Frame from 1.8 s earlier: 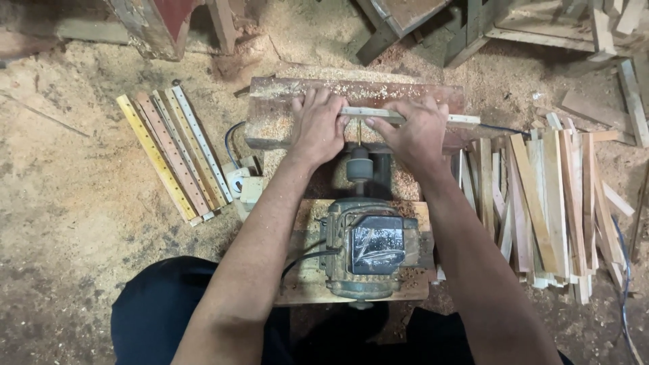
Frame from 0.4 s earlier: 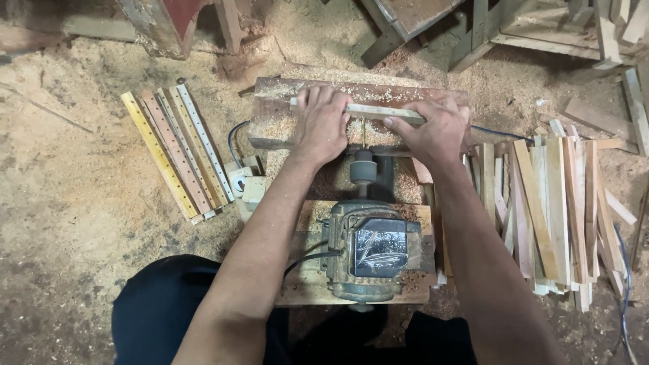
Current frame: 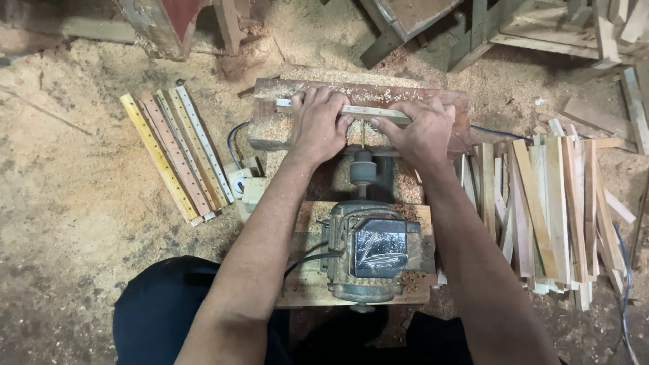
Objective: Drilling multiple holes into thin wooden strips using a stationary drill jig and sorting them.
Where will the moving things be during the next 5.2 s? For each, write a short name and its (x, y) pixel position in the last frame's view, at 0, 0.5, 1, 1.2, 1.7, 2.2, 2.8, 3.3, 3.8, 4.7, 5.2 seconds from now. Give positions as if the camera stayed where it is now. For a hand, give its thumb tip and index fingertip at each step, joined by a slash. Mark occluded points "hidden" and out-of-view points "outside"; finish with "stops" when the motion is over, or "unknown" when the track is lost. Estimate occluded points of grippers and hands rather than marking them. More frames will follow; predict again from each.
whitish wooden strip: (361, 112) (361, 110) (349, 109) (346, 109) (336, 106) (329, 106) (318, 105) (316, 108) (307, 102) (297, 103) (289, 104)
right hand: (376, 121)/(391, 113) (383, 119)/(393, 106) (391, 123)/(401, 108) (391, 124)/(402, 110) (381, 121)/(389, 109) (377, 121)/(384, 112) (379, 120)/(383, 108) (378, 124)/(381, 115) (376, 120)/(379, 109) stops

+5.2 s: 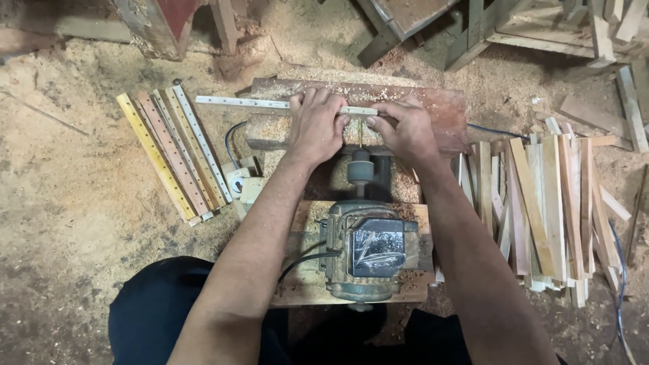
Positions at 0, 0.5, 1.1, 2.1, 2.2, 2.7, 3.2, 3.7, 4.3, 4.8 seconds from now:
whitish wooden strip: (287, 105) (289, 104) (245, 149) (163, 147) (162, 147) (163, 154) stops
pale yellow wooden strip: hidden hidden hidden hidden hidden hidden hidden (525, 249) (585, 193) (423, 119)
left hand: (347, 120)/(344, 115) (341, 115)/(335, 105) (226, 168)/(228, 160) (143, 161)/(148, 160) (145, 155)/(152, 154) (320, 138)/(318, 112) (547, 247)/(528, 218) (526, 267)/(507, 259) (502, 216)/(501, 194) (334, 131)/(330, 111)
right hand: (373, 122)/(374, 113) (370, 120)/(370, 107) (243, 182)/(249, 173) (166, 189)/(167, 182) (172, 182)/(171, 176) (339, 160)/(334, 116) (507, 214)/(514, 205) (499, 238)/(508, 240) (589, 184)/(575, 201) (432, 115)/(431, 127)

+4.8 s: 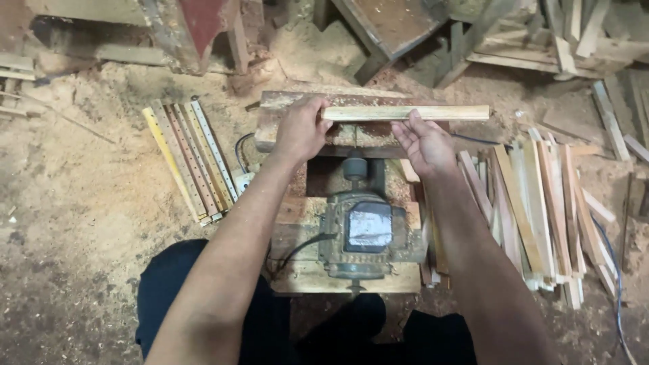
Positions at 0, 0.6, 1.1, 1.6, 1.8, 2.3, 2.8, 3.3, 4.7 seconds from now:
pale yellow wooden strip: (406, 113) (407, 111) (419, 116) (418, 118) (417, 118) (408, 115) (407, 117) (405, 120) (385, 115)
left hand: (330, 123)/(326, 107) (340, 119)/(343, 106) (346, 122)/(348, 110) (347, 123)/(347, 113) (346, 124)/(348, 115) (345, 121)/(343, 110) (345, 122)/(343, 112) (343, 123)/(341, 117) (343, 121)/(342, 107)
right hand: (414, 110)/(414, 120) (369, 124)/(376, 99) (374, 123)/(384, 106) (375, 124)/(385, 107) (371, 126)/(382, 109) (369, 122)/(380, 105) (368, 125)/(383, 107) (369, 126)/(381, 109) (375, 125)/(388, 106)

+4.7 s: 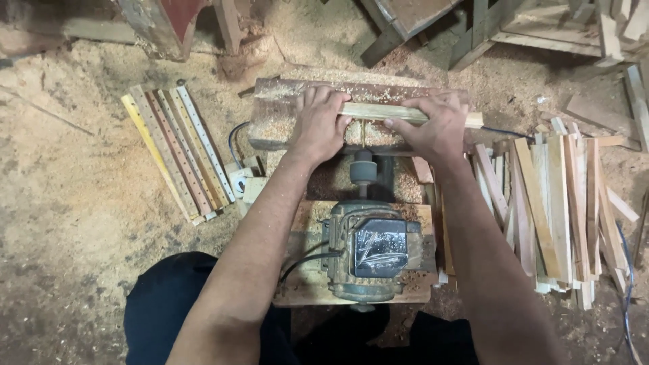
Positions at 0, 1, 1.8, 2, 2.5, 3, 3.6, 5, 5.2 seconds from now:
pale yellow wooden strip: (398, 114) (385, 111) (377, 116) (376, 110) (365, 111) (363, 111) (350, 110) (335, 110) (334, 112)

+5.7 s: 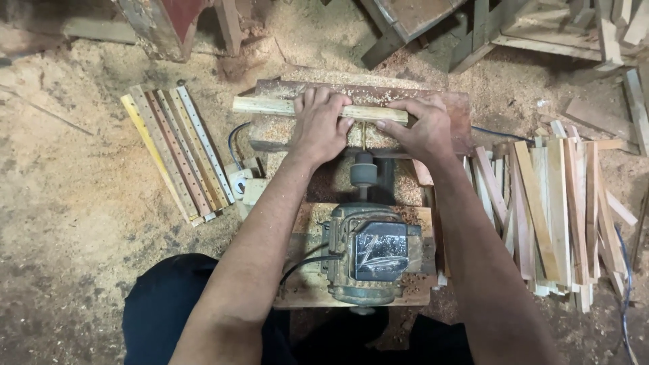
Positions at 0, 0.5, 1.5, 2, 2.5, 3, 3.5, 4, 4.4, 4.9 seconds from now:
pale yellow wooden strip: (320, 109) (319, 109) (299, 107) (292, 108) (291, 110) (386, 106) (428, 115) (441, 117) (441, 118) (435, 119)
left hand: (353, 122)/(349, 106) (348, 116)/(347, 107) (346, 119)/(343, 105) (354, 122)/(351, 108) (353, 125)/(350, 113) (325, 115)/(328, 110) (352, 121)/(357, 112) stops
right hand: (385, 127)/(394, 108) (385, 126)/(395, 105) (382, 125)/(385, 103) (377, 124)/(379, 107) (377, 130)/(379, 112) (424, 115)/(433, 89) (382, 126)/(397, 109) (395, 123)/(412, 113) (396, 122)/(412, 113) (388, 122)/(403, 111)

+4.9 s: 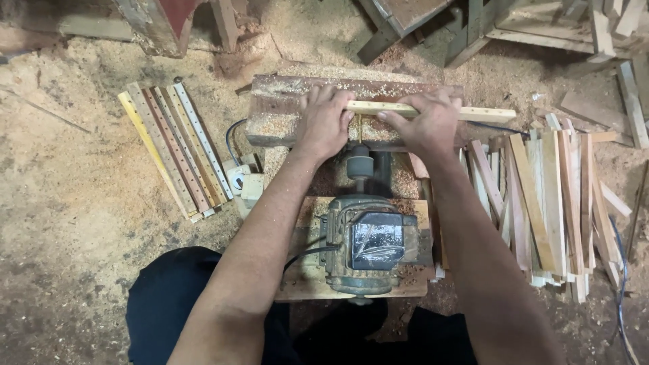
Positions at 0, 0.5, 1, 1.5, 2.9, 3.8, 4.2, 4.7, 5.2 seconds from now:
pale yellow wooden strip: (430, 111) (422, 110) (411, 105) (408, 111) (394, 111) (384, 113) (364, 105) (360, 110) (347, 104)
left hand: (352, 115)/(352, 106) (350, 116)/(343, 111) (340, 111)/(335, 107) (347, 116)/(340, 111) (343, 116)/(342, 111) (345, 119)/(340, 113) (335, 111)/(338, 105) (347, 116)/(339, 110) (348, 114)/(344, 104)
right hand: (383, 115)/(398, 103) (375, 118)/(389, 108) (379, 110)/(398, 98) (379, 119)/(397, 107) (385, 119)/(405, 110) (392, 118)/(412, 113) (396, 118)/(412, 102) (395, 120)/(410, 109) (380, 117)/(392, 106)

